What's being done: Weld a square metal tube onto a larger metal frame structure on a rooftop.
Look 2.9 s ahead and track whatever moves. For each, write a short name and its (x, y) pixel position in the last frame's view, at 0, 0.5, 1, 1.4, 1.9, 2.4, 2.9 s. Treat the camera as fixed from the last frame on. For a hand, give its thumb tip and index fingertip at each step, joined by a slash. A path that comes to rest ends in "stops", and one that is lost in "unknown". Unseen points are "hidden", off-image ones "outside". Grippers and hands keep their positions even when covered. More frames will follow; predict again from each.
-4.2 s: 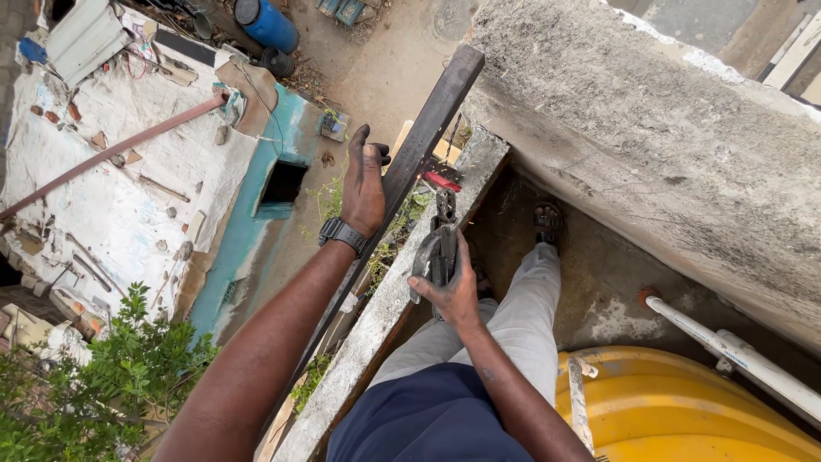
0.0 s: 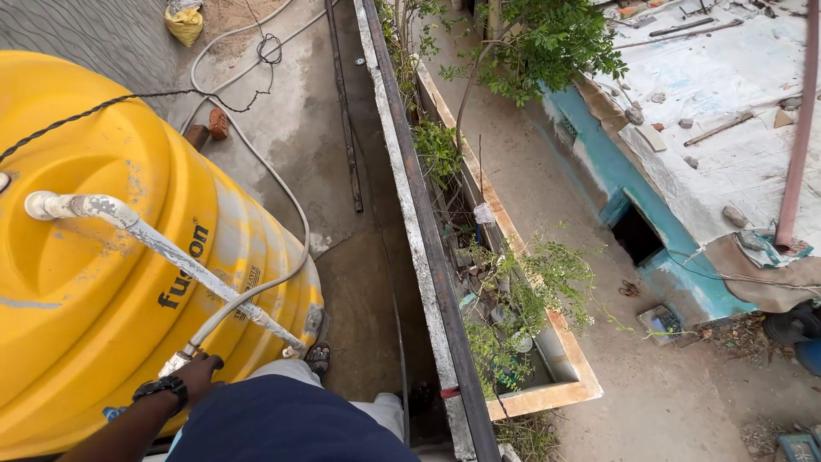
long dark square metal tube: hidden hidden (449, 268) (450, 279) (454, 282) (461, 295) (457, 294)
left hand: (225, 385)/(219, 366) (234, 384)/(224, 364) (233, 389)/(223, 366) (219, 377)/(207, 357) (194, 403)/(192, 379) (169, 391)/(162, 368) (149, 399)/(135, 377)

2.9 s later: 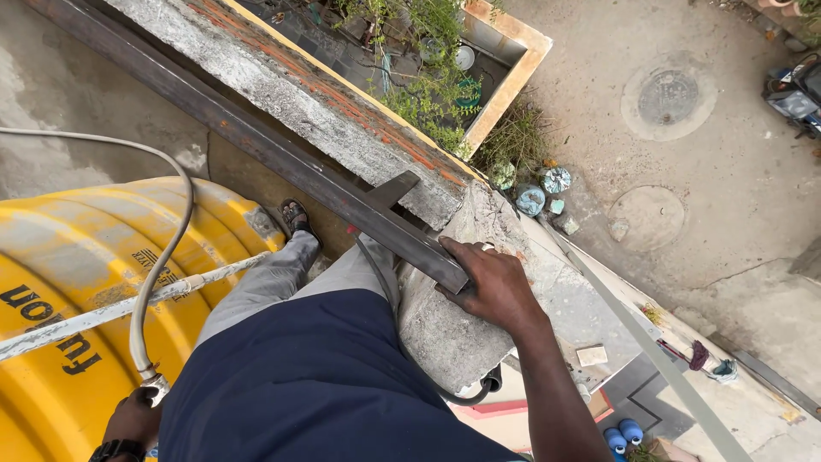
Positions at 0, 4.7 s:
long dark square metal tube: (263, 145) (215, 36)
left hand: (173, 396)/(152, 391) outside
right hand: (445, 295)/(443, 239) (429, 242)/(446, 193)

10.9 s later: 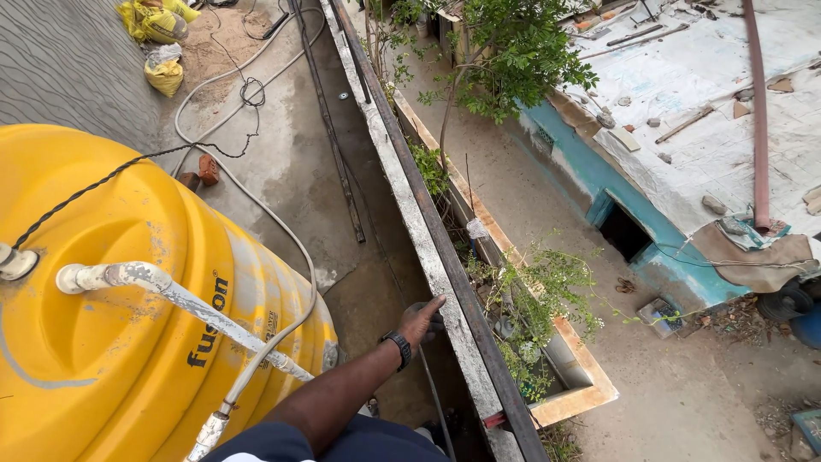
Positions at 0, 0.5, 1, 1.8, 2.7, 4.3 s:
long dark square metal tube: hidden hidden (438, 284) (442, 290) (439, 277) (441, 251)
left hand: (443, 298)/(439, 308) (304, 359)/(297, 375) (317, 350)/(312, 352) (256, 413)/(245, 401) (293, 380)/(286, 369) (353, 376)/(345, 356)

